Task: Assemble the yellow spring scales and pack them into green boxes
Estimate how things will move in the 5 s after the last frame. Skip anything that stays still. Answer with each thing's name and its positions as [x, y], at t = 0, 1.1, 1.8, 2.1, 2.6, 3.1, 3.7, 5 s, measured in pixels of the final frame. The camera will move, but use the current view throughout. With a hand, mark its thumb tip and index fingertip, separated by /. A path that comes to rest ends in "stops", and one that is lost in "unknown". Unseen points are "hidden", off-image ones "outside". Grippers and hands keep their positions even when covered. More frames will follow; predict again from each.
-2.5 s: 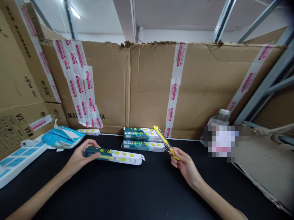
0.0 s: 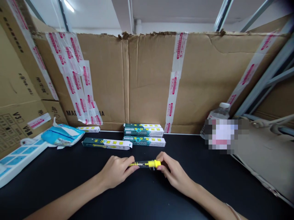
right hand: [158, 165]/[158, 168] [158, 167]/[157, 160] [157, 163]/[157, 162] [156, 162]/[159, 169] [157, 162]/[160, 171] [157, 164]/[157, 167] [157, 164]/[160, 169] [159, 165]/[162, 169]

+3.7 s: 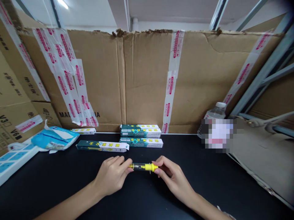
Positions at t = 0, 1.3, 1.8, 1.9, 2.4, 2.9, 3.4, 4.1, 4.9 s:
left hand: [131, 167]/[131, 166] [130, 166]/[128, 170] [129, 167]/[128, 170] [129, 166]/[128, 170] stops
right hand: [154, 167]/[157, 172] [156, 168]/[160, 173] [153, 168]/[156, 171] [153, 169]/[155, 169] [153, 168]/[158, 173] [152, 167]/[154, 167] [154, 167]/[154, 163] [152, 168]/[155, 168] [153, 167]/[154, 163]

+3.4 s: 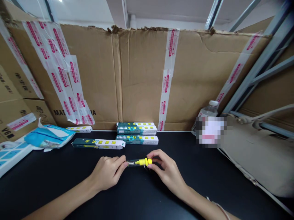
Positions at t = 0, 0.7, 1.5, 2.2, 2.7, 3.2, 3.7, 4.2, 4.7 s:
small yellow cap: [150, 161] [150, 161] [150, 160] [150, 159] [150, 160] [153, 155] [161, 158] stops
left hand: [125, 162]/[123, 167] [126, 161]/[122, 168] [126, 161]/[122, 168] [126, 161]/[122, 167] [126, 161]/[122, 168] [126, 160]/[122, 167] [126, 160]/[122, 167] [126, 160]/[123, 166] [127, 161]/[126, 161]
right hand: [149, 163]/[148, 159] [147, 164]/[150, 164] [148, 163]/[149, 159] [147, 164]/[148, 155] [148, 162]/[148, 161] [153, 157]/[153, 154] [158, 160]/[155, 157] [142, 173]/[141, 170] [140, 171]/[144, 171]

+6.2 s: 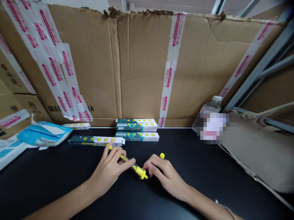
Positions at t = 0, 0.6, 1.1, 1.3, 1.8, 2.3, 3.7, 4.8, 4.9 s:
yellow spring scale: [128, 163] [127, 164] [127, 167] [126, 167] [126, 168] [126, 168] [121, 161] stops
U-shaped metal handle: [146, 175] [147, 170] [151, 172] [152, 172] [152, 172] [152, 172] [159, 164] [174, 174] [175, 175]
left hand: [121, 158]/[134, 161] [126, 163]/[138, 163] [123, 165]/[138, 165] [125, 165]/[138, 165] [127, 166]/[138, 165] [127, 165]/[138, 165] [119, 159]/[132, 156] [114, 162]/[130, 155] [114, 162]/[130, 155]
right hand: [147, 164]/[145, 173] [146, 170]/[151, 180] [143, 172]/[158, 179] [143, 171]/[160, 179] [142, 173]/[160, 179] [141, 173]/[161, 179] [149, 163]/[169, 169] [174, 153]/[174, 172] [175, 154]/[175, 174]

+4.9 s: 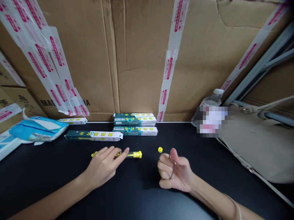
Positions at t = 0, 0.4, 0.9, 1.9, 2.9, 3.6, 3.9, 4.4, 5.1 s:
U-shaped metal handle: [172, 169] [176, 175] [172, 179] [173, 173] [176, 174] [175, 174] [174, 160] [165, 138] [150, 163]
right hand: [174, 148]/[173, 167] [181, 146]/[174, 169] [175, 148]/[173, 171] [171, 152]/[169, 164] [178, 151]/[172, 165] [181, 144]/[172, 166] [170, 136]/[175, 159] [166, 135]/[162, 131] [151, 166]/[150, 168]

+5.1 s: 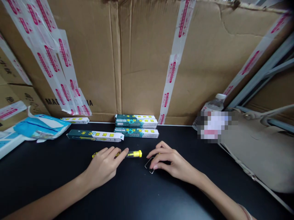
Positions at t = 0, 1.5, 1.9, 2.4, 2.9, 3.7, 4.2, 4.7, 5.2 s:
small yellow cap: hidden [161, 152] [147, 147] stops
left hand: [114, 156]/[128, 151] [115, 156]/[127, 150] [117, 155]/[127, 150] [120, 155]/[128, 149] stops
right hand: [152, 168]/[150, 170] [157, 147]/[161, 146] [155, 147]/[155, 148] [178, 161]/[169, 181] [185, 164]/[171, 182] [190, 163]/[185, 197] [164, 148]/[167, 171] [161, 149]/[163, 169] [159, 153]/[163, 168]

